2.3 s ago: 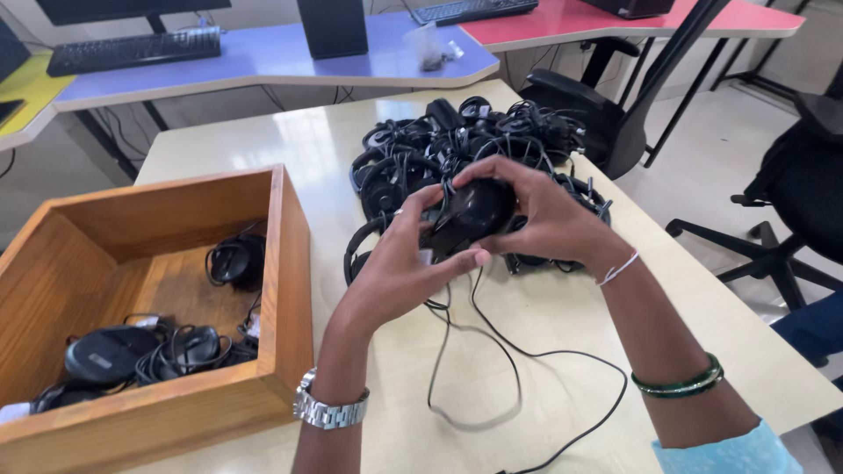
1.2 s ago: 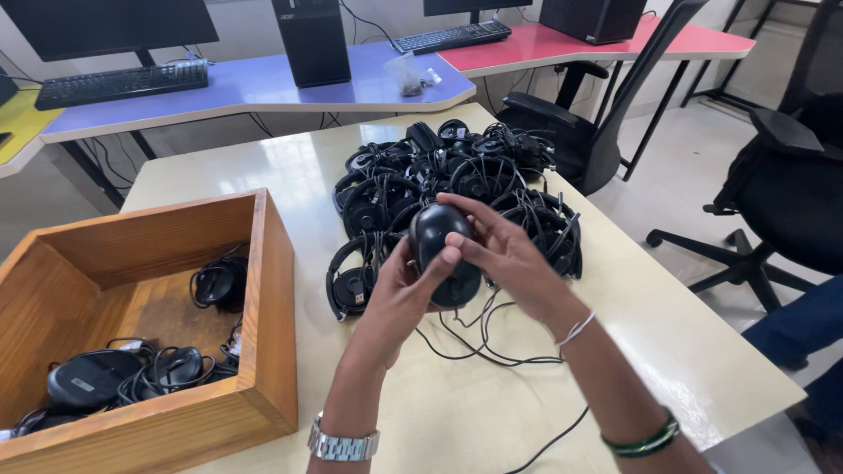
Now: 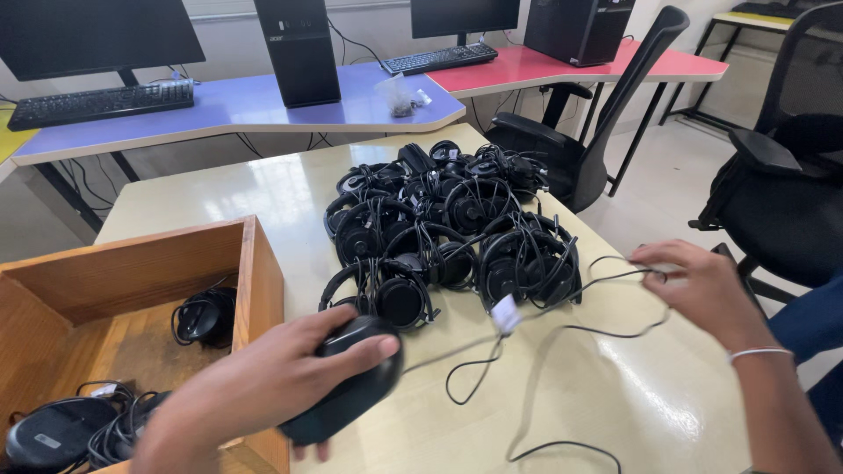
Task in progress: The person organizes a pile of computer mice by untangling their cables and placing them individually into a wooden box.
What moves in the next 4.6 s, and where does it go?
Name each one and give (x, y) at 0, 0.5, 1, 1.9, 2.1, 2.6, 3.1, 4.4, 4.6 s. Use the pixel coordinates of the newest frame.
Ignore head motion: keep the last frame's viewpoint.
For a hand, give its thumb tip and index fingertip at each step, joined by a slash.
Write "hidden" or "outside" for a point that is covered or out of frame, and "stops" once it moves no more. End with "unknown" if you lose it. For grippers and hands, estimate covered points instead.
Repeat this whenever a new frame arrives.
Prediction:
black wired computer mouse: (345, 378) (31, 289) (175, 305) (403, 331) (441, 343) (456, 324) (383, 257) (243, 242) (239, 250)
left hand: (385, 339)/(368, 353) (27, 312)/(45, 319) unknown
right hand: (638, 282)/(632, 262) (762, 263)/(758, 264) (670, 198)/(674, 205) (531, 317)/(522, 310) (518, 286)/(505, 269) (457, 275)/(453, 280) (428, 346)/(415, 354) (603, 287)/(575, 291) (735, 251)/(713, 256)

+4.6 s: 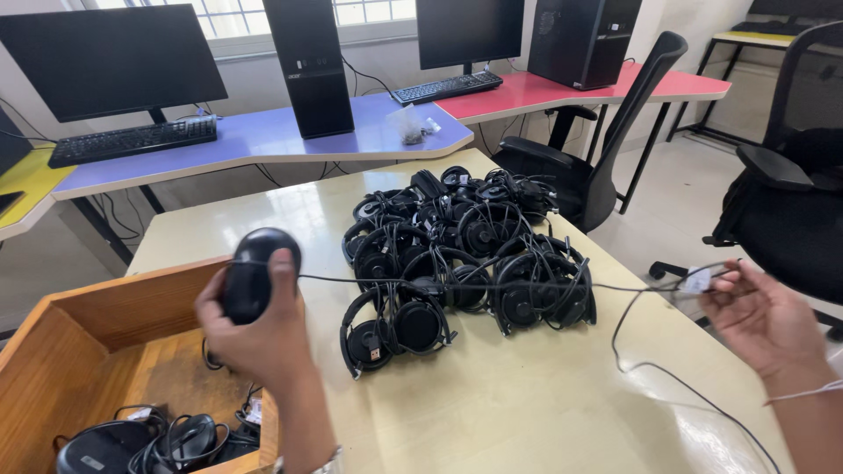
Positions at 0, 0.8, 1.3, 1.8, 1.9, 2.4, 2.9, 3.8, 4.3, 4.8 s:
black wired computer mouse: (259, 274) (410, 277) (465, 337) (461, 308) (459, 309) (476, 338) (427, 280) (478, 311) (427, 295) (427, 282)
left hand: (284, 249)/(234, 270) (445, 279)/(405, 257) (488, 351)/(463, 322) (481, 314)/(450, 294) (481, 315)/(443, 286) (487, 361)/(467, 299) (441, 277)/(429, 280) (486, 315)/(462, 293) (440, 295)/(419, 280) (441, 282)/(419, 270)
right hand: (748, 263)/(726, 268) (481, 327)/(473, 331) (515, 316)/(511, 304) (462, 268)/(454, 273) (463, 268)/(454, 276) (476, 289)/(481, 290) (457, 296)/(467, 290) (450, 264)/(455, 262) (458, 304)/(446, 309) (453, 327)/(458, 323)

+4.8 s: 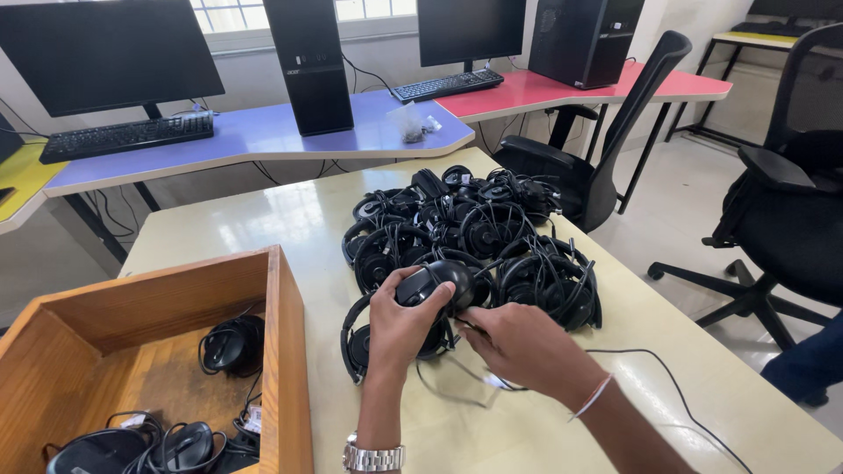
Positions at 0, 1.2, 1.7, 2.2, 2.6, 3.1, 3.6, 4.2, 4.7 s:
black wired computer mouse: (435, 287) (420, 335) (440, 340) (423, 326) (367, 272) (431, 306) (366, 283) (433, 324) (411, 310)
left hand: (450, 287)/(426, 274) (434, 349)/(420, 318) (442, 338)/(440, 314) (403, 341)/(420, 291) (345, 283)/(352, 255) (424, 294)/(428, 276) (357, 269)/(359, 267) (437, 301)/(432, 297) (430, 295)/(404, 294)
right hand: (462, 334)/(467, 329) (462, 303)/(440, 295) (441, 294)/(430, 287) (503, 286)/(493, 293) (622, 290)/(615, 293) (491, 417)/(433, 330) (575, 309)/(565, 313) (705, 283)/(694, 256) (508, 268)/(478, 298)

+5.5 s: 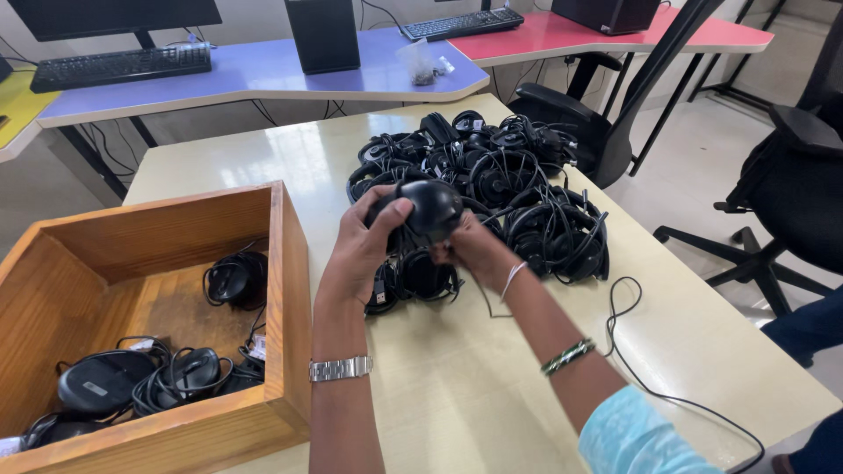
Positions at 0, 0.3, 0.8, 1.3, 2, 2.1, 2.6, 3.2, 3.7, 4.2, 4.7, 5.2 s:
black wired computer mouse: (418, 213) (397, 221) (406, 219) (418, 239) (464, 259) (462, 260) (450, 253) (408, 212) (427, 227) (470, 243) (468, 245) (421, 224)
left hand: (407, 204)/(407, 197) (401, 201)/(381, 212) (421, 201)/(387, 213) (442, 232)/(403, 226) (465, 253)/(462, 232) (468, 260)/(460, 237) (459, 249)/(452, 232) (401, 199)/(392, 203) (438, 230)/(415, 207) (482, 242)/(463, 214) (485, 244)/(465, 224) (433, 221)/(417, 212)
right hand: (429, 222)/(433, 233) (415, 255)/(405, 262) (444, 274)/(444, 260) (460, 253)/(463, 238) (459, 207)/(445, 207) (457, 217)/(442, 221) (472, 249)/(461, 262) (469, 290)/(450, 291) (521, 245)/(522, 236) (471, 201)/(466, 203) (459, 204)/(460, 203) (449, 253)/(441, 259)

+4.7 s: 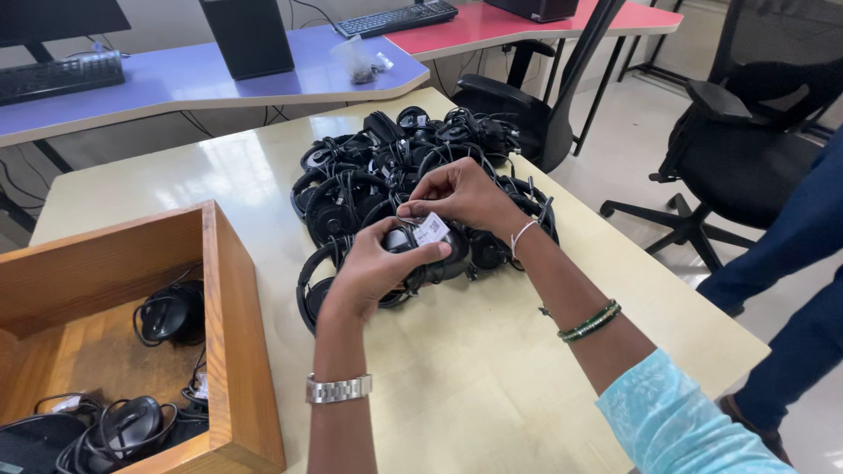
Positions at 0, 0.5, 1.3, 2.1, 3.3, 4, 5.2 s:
black wired computer mouse: (427, 249) (377, 231) (398, 254) (442, 264) (382, 230) (433, 270) (361, 221)
left hand: (442, 248)/(422, 228) (388, 228)/(372, 219) (414, 265)/(392, 243) (445, 261)/(430, 228) (401, 232)/(372, 219) (437, 269)/(428, 233) (353, 219)/(350, 219)
right hand: (413, 207)/(414, 206) (409, 257)/(402, 264) (488, 273)/(473, 264) (429, 228)/(420, 217) (437, 262)/(441, 252) (425, 229)/(415, 218) (447, 355)/(435, 343)

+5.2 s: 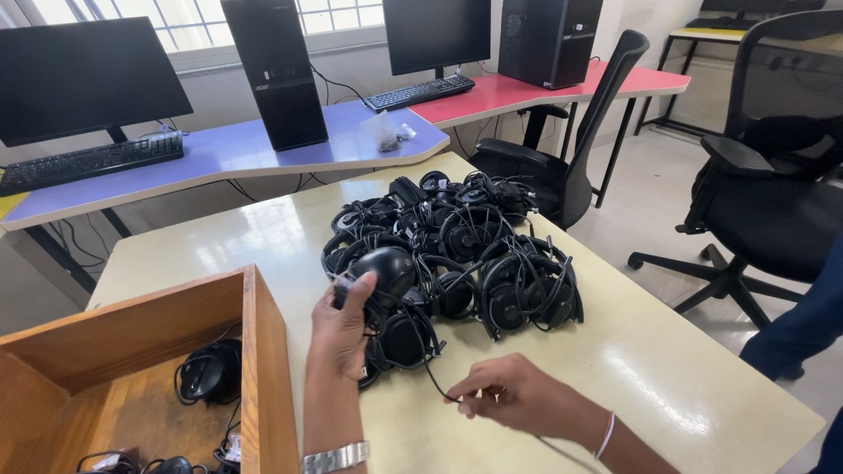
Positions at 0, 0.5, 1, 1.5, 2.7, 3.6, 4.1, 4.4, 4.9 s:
black wired computer mouse: (377, 278) (442, 319) (463, 323) (402, 279) (457, 320) (405, 286) (417, 283) stops
left hand: (370, 276)/(367, 275) (447, 325)/(445, 293) (472, 327)/(459, 297) (411, 277)/(394, 265) (461, 324)/(456, 292) (415, 289)/(394, 273) (444, 292)/(422, 259) (441, 291)/(420, 260) (401, 271)/(398, 254)
right hand: (463, 412)/(450, 399) (496, 259)/(485, 245) (437, 262)/(439, 248) (447, 326)/(433, 317) (453, 284)/(438, 281) (459, 345)/(449, 327) (445, 287)/(447, 257) (447, 284)/(437, 261) (448, 298)/(441, 270)

